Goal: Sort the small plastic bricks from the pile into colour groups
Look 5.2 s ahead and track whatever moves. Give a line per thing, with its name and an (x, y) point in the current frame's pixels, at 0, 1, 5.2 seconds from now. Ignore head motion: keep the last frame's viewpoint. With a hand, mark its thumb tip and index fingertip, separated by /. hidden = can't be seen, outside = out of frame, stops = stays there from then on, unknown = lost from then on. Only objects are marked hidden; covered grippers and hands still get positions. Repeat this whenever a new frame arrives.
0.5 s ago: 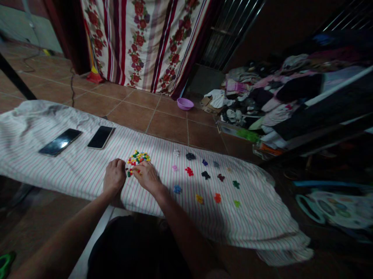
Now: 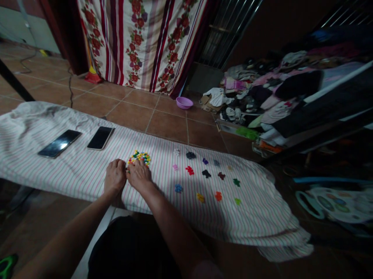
right hand: (128, 171)/(128, 169) (145, 167)/(143, 168) (124, 199)/(117, 197)

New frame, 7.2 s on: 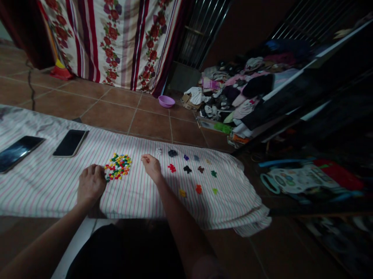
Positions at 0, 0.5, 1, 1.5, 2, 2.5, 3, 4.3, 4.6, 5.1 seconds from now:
small beige brick: (143, 157) (177, 161) (204, 163) (213, 167) (211, 164) (210, 165) hidden hidden hidden hidden
right hand: (143, 159)/(141, 158) (176, 162)/(174, 160) (204, 165)/(202, 164) (216, 169)/(213, 168) (213, 168)/(210, 166) (213, 170)/(209, 167) (205, 163)/(201, 160) (117, 159)/(116, 160) stops

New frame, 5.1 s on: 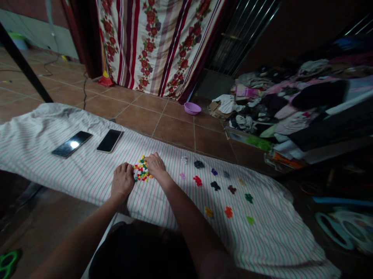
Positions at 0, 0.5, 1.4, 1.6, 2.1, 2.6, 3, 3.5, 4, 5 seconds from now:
small beige brick: hidden hidden (179, 160) (205, 165) (245, 182) (249, 185) (246, 184) (246, 184) (244, 184) hidden
right hand: (147, 161)/(144, 163) (146, 162)/(144, 164) (179, 165)/(176, 162) (206, 169)/(202, 167) (246, 185)/(245, 183) (252, 188)/(249, 186) (248, 188)/(245, 185) (249, 190)/(245, 185) (249, 189)/(244, 185) (185, 165)/(179, 164)

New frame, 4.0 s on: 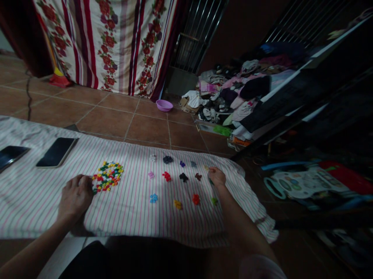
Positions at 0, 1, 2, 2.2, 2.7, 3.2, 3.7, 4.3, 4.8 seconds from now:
small white brick: hidden hidden hidden hidden (109, 161) (123, 157) (151, 155) stops
right hand: (212, 172)/(209, 170) (152, 162)/(146, 162) (115, 163)/(110, 162) (113, 164)/(110, 163) (113, 163)/(108, 162) (125, 159)/(121, 158) (152, 156)/(150, 154) (155, 157)/(152, 155) (154, 156)/(149, 155)

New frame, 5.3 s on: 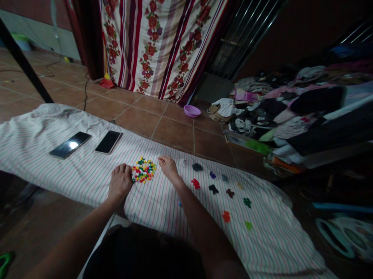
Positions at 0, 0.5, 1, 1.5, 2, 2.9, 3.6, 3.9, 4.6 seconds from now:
small white brick: hidden hidden (145, 160) (147, 159) (159, 159) (184, 163) (183, 163) (183, 163) hidden
right hand: (160, 161)/(157, 160) (146, 161)/(145, 160) (147, 162)/(145, 161) (148, 160)/(147, 161) (160, 161)/(157, 162) (187, 165)/(185, 163) (186, 167)/(183, 160) (185, 167)/(183, 161) (173, 166)/(169, 163)

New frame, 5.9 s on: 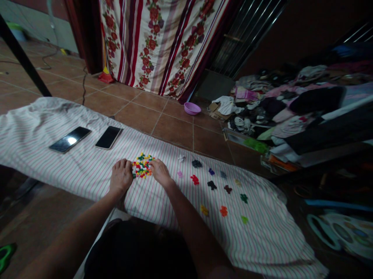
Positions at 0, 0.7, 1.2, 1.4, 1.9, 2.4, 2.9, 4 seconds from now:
small white brick: hidden (148, 162) (153, 159) (166, 158) (185, 160) (183, 160) stops
right hand: (152, 167)/(147, 166) (151, 166)/(146, 164) (155, 162)/(153, 162) (166, 161)/(164, 159) (186, 162)/(184, 158) (184, 164)/(183, 158) (184, 163)/(182, 157) (182, 161)/(181, 156)

